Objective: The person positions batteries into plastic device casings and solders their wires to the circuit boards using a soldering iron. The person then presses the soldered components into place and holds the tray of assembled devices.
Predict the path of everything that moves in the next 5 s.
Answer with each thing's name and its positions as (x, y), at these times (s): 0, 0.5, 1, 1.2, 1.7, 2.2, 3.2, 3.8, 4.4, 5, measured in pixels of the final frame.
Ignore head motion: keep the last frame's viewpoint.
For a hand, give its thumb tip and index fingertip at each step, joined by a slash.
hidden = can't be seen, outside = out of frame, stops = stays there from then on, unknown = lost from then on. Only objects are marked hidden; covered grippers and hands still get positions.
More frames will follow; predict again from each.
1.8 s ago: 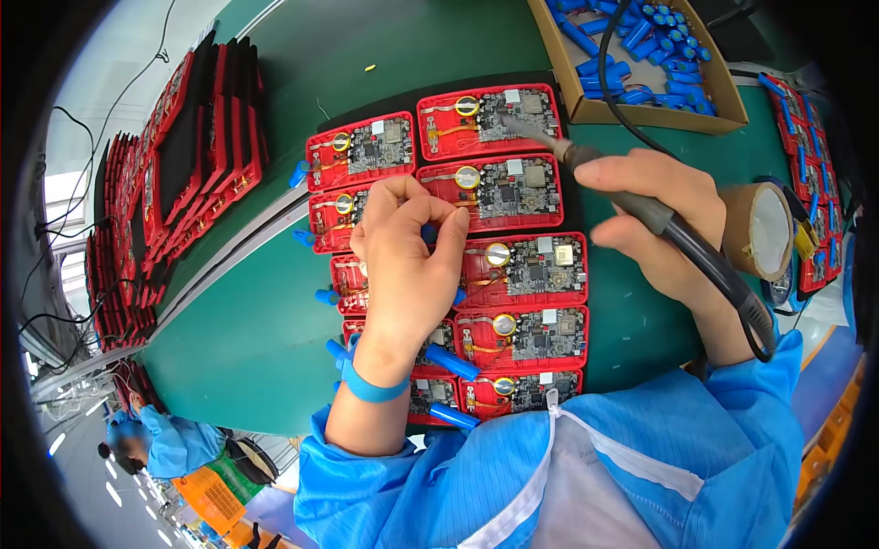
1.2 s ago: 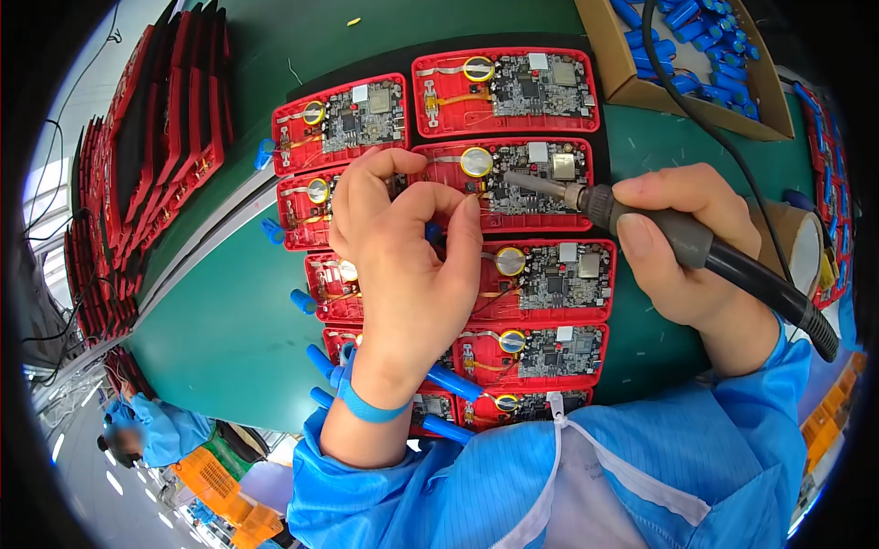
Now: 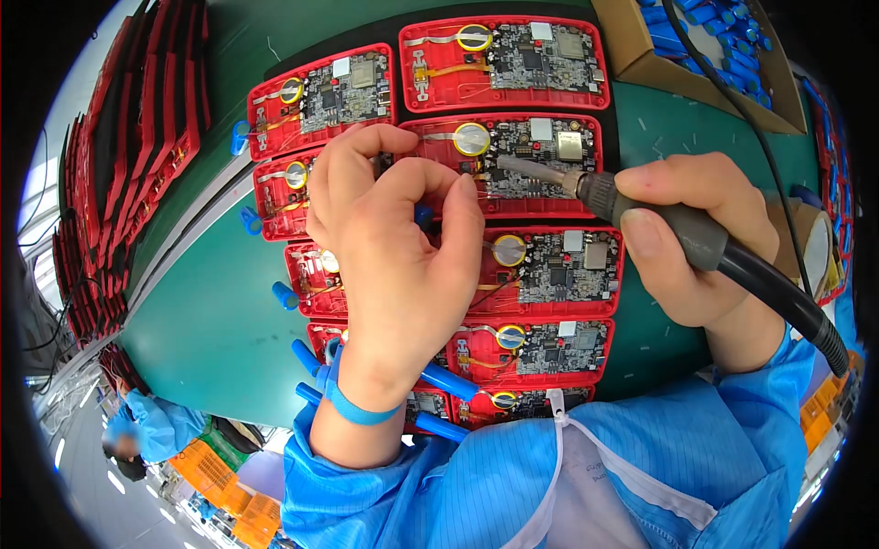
soldering iron: (673, 226) (671, 226) (691, 228) (695, 225) (718, 227) (714, 235) (675, 238) (691, 243) (769, 256) (820, 399)
blue cylindrical battery: (423, 215) (423, 214) (422, 213) (424, 213) (430, 213) (417, 213) (381, 175) (383, 175) (381, 176) (412, 205)
right hand: (629, 218)/(629, 173) (631, 217)/(625, 176) (651, 216)/(654, 174) (657, 213)/(657, 170) (677, 208)/(684, 167) (669, 219)/(677, 177) (631, 229)/(635, 187) (647, 230)/(653, 192) (740, 234)/(757, 193) (808, 386)/(827, 400)

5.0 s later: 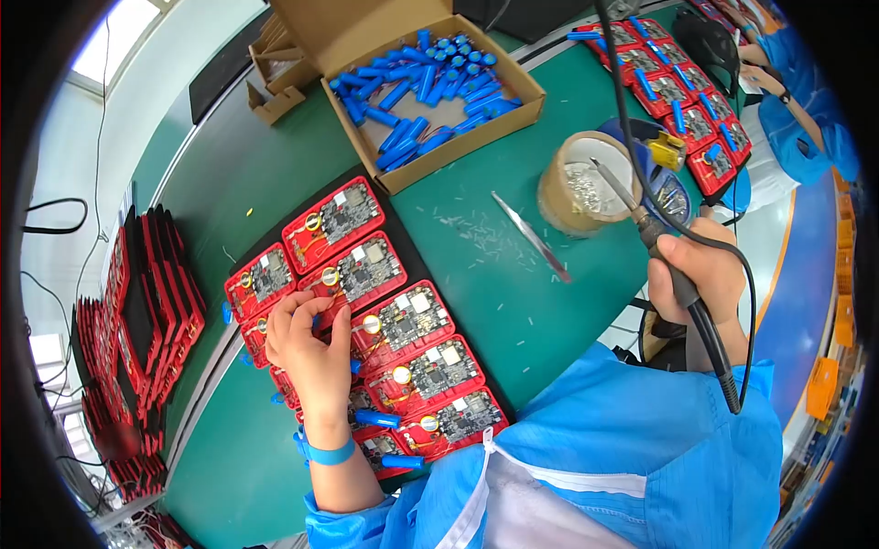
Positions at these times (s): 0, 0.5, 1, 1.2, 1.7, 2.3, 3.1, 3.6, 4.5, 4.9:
soldering iron: (665, 254) (658, 266) (627, 274) (445, 259) (408, 249) (458, 251) (427, 261) (435, 264) (449, 269) (459, 266)
blue cylindrical battery: (317, 320) (300, 319) stops
left hand: (338, 312)/(325, 305) (387, 343)/(365, 313) (419, 336)/(373, 296) (423, 337)/(369, 293) (431, 340)/(368, 296) (302, 285)/(297, 272) (322, 265)/(317, 263) (324, 260)/(318, 261) (392, 323)/(364, 295) (401, 343)/(342, 317)
right hand: (647, 259)/(660, 246) (638, 268)/(647, 249) (623, 296)/(631, 275) (446, 328)/(416, 296) (377, 256)/(361, 240) (481, 294)/(451, 228) (401, 290)/(383, 254) unknown

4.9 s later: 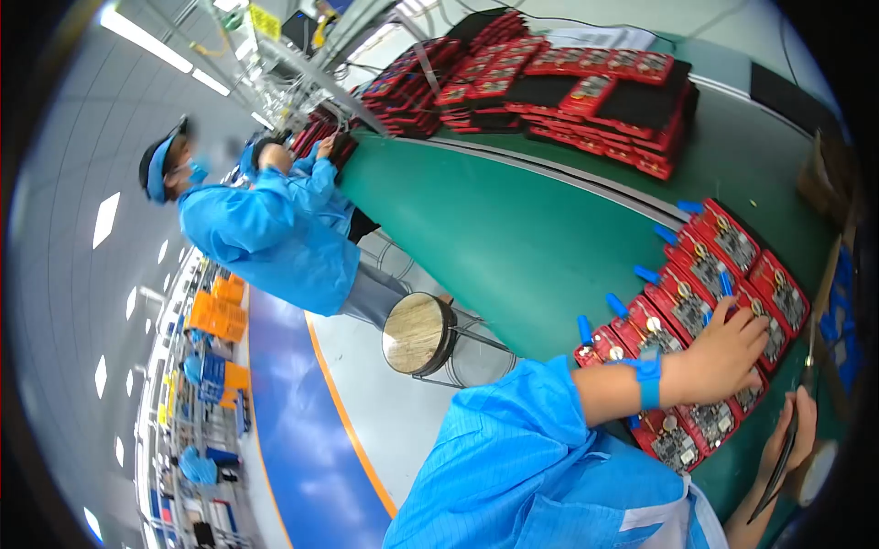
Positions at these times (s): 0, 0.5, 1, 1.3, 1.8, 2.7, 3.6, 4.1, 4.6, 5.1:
left hand: (749, 389)/(762, 339) (661, 384)/(672, 328) (666, 384)/(684, 352) (666, 384)/(685, 362) (650, 392)/(640, 409) (645, 387)/(647, 406) (642, 369)/(650, 384) (600, 222)/(567, 166) (607, 337)/(598, 295) (603, 337)/(603, 316)

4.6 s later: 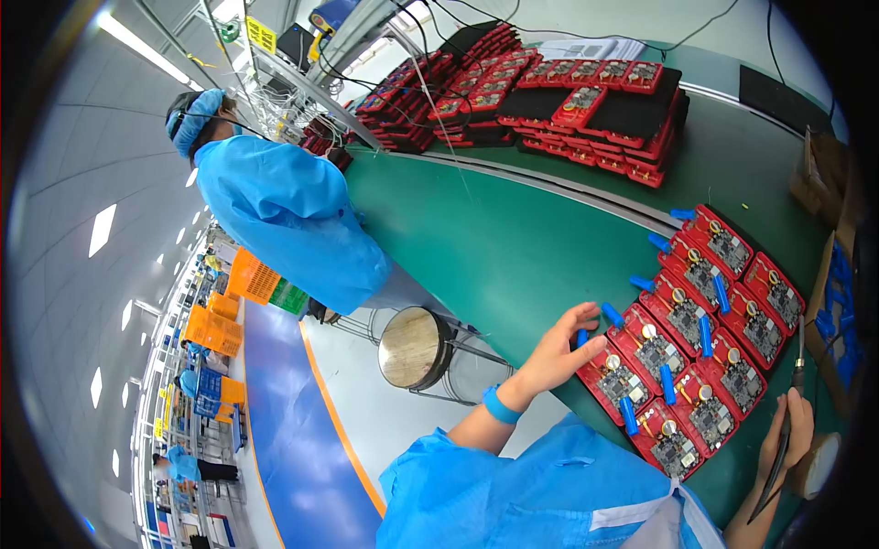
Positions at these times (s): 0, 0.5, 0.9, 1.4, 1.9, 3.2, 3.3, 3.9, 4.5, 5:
soldering iron: (790, 412) (785, 408) (792, 400) (797, 413) (800, 423) (828, 436) (829, 433) (778, 449) (715, 435) (773, 389)
blue cylindrical battery: hidden hidden hidden hidden hidden (837, 310) (840, 291) (686, 383) (680, 421) (682, 414)
left hand: (601, 343)/(592, 303) (597, 343)/(597, 324) (610, 299)/(612, 276) (737, 315)/(739, 292) (766, 341)/(770, 319) (829, 324)/(833, 306) (836, 303)/(835, 286) (697, 358)/(707, 359) (689, 393)/(702, 393) (710, 397)/(716, 400)

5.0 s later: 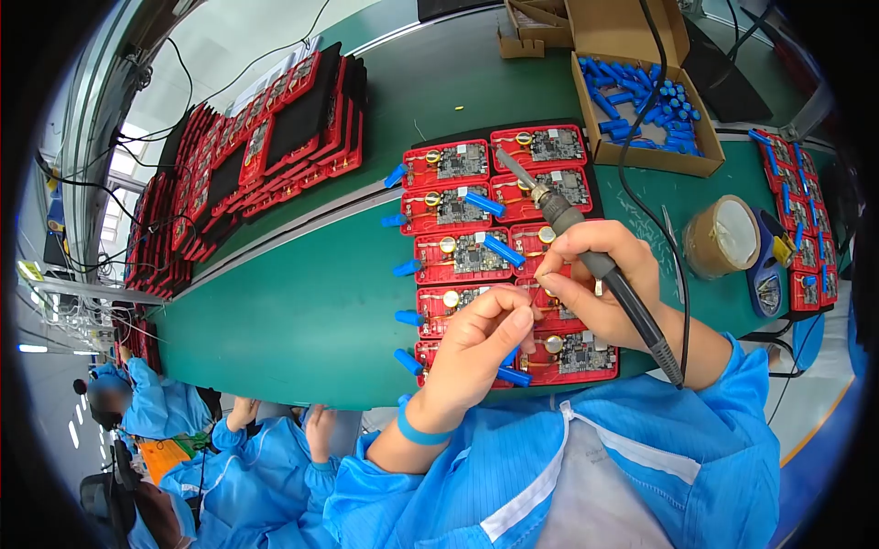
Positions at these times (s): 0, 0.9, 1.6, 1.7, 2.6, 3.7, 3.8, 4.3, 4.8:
soldering iron: (591, 253) (581, 231) (581, 238) (577, 233) (588, 245) (659, 217) (653, 226) (646, 190) (637, 215)
blue cylindrical battery: (510, 354) (488, 284) (492, 287) (488, 285) (475, 300) (385, 387) (386, 365) (457, 174) hidden
left hand: (524, 316)/(538, 309) (514, 267)/(524, 266) (521, 273)/(524, 272) (517, 272)/(519, 270) (501, 290)/(505, 294) (356, 381)/(362, 390) (360, 359)/(364, 370) (479, 167)/(479, 172) (518, 123)/(514, 130)
right hand: (549, 282)/(556, 247) (545, 253)/(548, 218) (540, 265)/(551, 234) (539, 266)/(549, 234) (541, 278)/(554, 241) (634, 218)/(639, 202) (631, 226)/(634, 209) (607, 208)/(616, 173) (606, 229)/(617, 200)

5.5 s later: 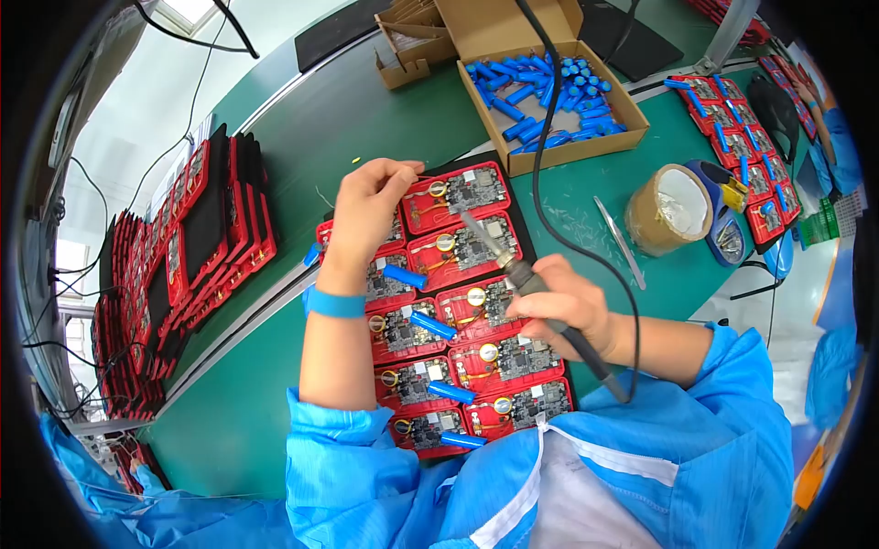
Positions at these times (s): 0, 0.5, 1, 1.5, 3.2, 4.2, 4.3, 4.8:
soldering iron: (544, 302) (552, 192) (534, 173) (520, 170) (512, 176) (512, 177) (513, 178) (520, 174)
blue cylindrical battery: hidden (388, 231) (409, 224) stops
left hand: (414, 177)/(418, 186) (412, 214)/(411, 222) (433, 210)/(429, 214) stops
right hand: (516, 335)/(520, 306) (513, 214)/(511, 179) (500, 177)/(504, 159) (488, 171)/(493, 165) (490, 179)/(487, 170) (490, 179)/(487, 170) (490, 179)/(488, 171) (500, 172)/(495, 164)

